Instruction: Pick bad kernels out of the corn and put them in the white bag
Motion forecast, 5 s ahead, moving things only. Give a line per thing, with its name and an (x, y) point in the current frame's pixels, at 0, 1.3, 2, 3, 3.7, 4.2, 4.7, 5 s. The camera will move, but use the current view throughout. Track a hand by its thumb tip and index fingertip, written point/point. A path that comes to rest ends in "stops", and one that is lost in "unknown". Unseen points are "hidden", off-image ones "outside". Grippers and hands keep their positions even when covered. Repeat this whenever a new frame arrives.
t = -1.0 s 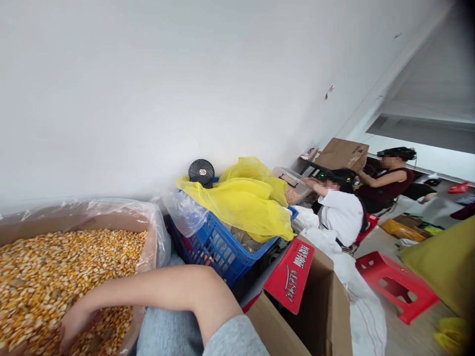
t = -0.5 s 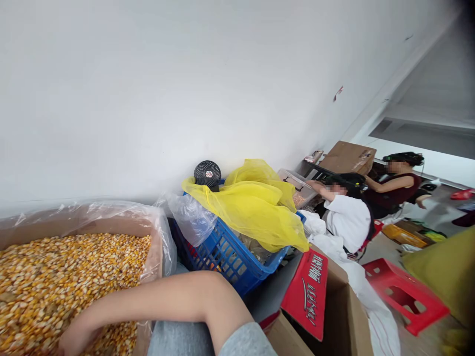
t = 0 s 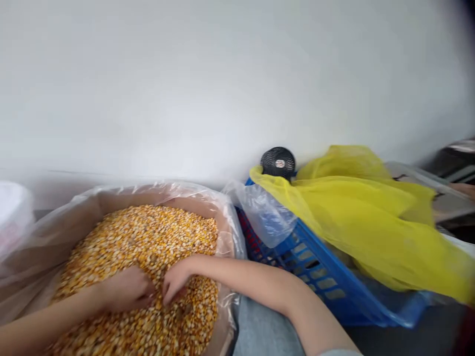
handful of bad brown kernels: hidden hidden (169, 256) (170, 256) (180, 238) hidden hidden hidden
left hand: (152, 295)/(145, 298) (150, 262)/(153, 258) (123, 231)/(125, 234) (131, 233)/(130, 239) (136, 227)/(135, 230) (144, 234)/(142, 235) (127, 221)/(121, 234) (119, 215)/(115, 228)
right hand: (166, 309)/(174, 305) (168, 288)/(173, 279) (165, 253)/(158, 264) (159, 256)/(165, 257) (170, 223)/(177, 235) (176, 230)/(181, 237) (178, 269)/(179, 267) (182, 269)/(184, 270)

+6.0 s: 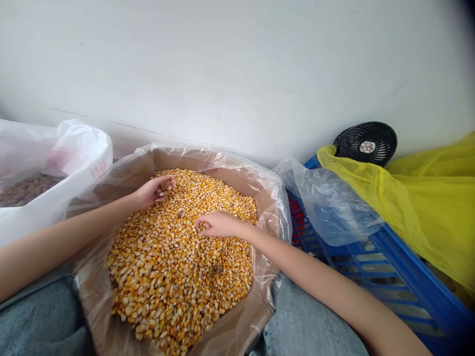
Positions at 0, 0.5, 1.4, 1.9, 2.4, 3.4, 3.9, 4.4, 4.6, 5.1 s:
handful of bad brown kernels: (204, 225) (216, 206) hidden hidden hidden hidden hidden hidden (220, 238) (216, 206)
handful of bad brown kernels: (160, 190) (160, 192) (161, 194) (167, 201) (161, 200) hidden hidden hidden (200, 259) (185, 212)
left hand: (171, 178)/(173, 183) (173, 179)/(168, 189) (175, 182)/(167, 193) (183, 189)/(173, 200) (179, 187)/(170, 197) (194, 201)/(194, 207) (205, 280)/(206, 282) (208, 281)/(211, 279) (213, 258)/(206, 267) (195, 197)/(194, 212)
right hand: (202, 235)/(200, 230) (211, 200)/(213, 207) (231, 245)/(238, 241) unknown

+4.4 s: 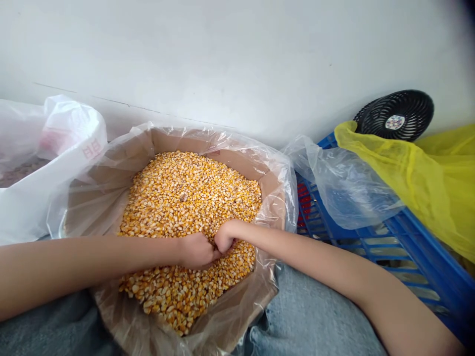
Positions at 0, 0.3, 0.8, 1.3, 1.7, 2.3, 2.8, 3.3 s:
handful of bad brown kernels: hidden (223, 221) (219, 189) (216, 192) hidden hidden hidden (220, 211)
handful of bad brown kernels: hidden (202, 242) (186, 195) (184, 199) (184, 203) stops
left hand: (212, 261)/(214, 259) (216, 241)/(209, 249) (196, 180)/(196, 196) (199, 189)/(193, 196) (201, 195)/(193, 201) (202, 198)/(196, 203) stops

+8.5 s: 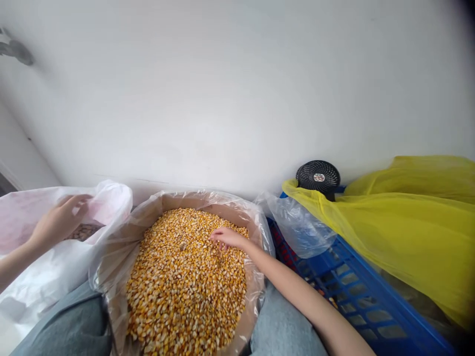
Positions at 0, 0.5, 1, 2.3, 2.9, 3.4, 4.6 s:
left hand: (93, 203)/(96, 197) (187, 252)/(195, 237) (185, 255)/(193, 244) (191, 274)/(196, 251) (203, 355)/(207, 352) (197, 345)/(225, 344) (203, 326)/(214, 314)
right hand: (215, 238)/(211, 242) (205, 250)/(197, 244) (209, 242)/(208, 242) (206, 254)/(204, 259) (204, 240)/(203, 246) (211, 229)/(209, 234) (213, 227)/(212, 231)

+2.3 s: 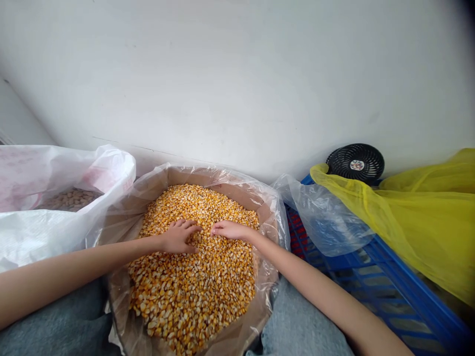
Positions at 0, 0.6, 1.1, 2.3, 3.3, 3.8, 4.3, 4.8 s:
left hand: (197, 253)/(202, 230) (206, 332)/(210, 329) (198, 316)/(227, 319) (206, 302)/(217, 292) (206, 229)/(217, 226) unknown
right hand: (213, 234)/(211, 239) (212, 220)/(210, 226) (220, 210)/(218, 214) (222, 208)/(221, 212) (224, 207)/(221, 209) (221, 210)/(220, 213) (224, 211)/(222, 214) (226, 205)/(223, 208)

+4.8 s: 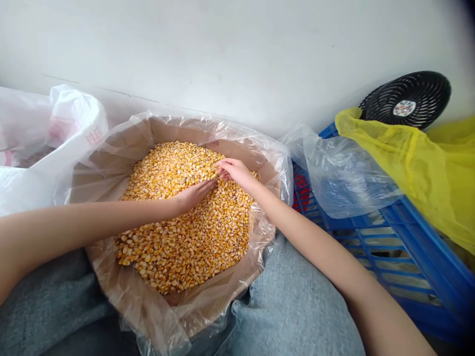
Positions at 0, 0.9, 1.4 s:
left hand: (201, 198)/(216, 190) (209, 273)/(223, 269) (199, 241)/(215, 235)

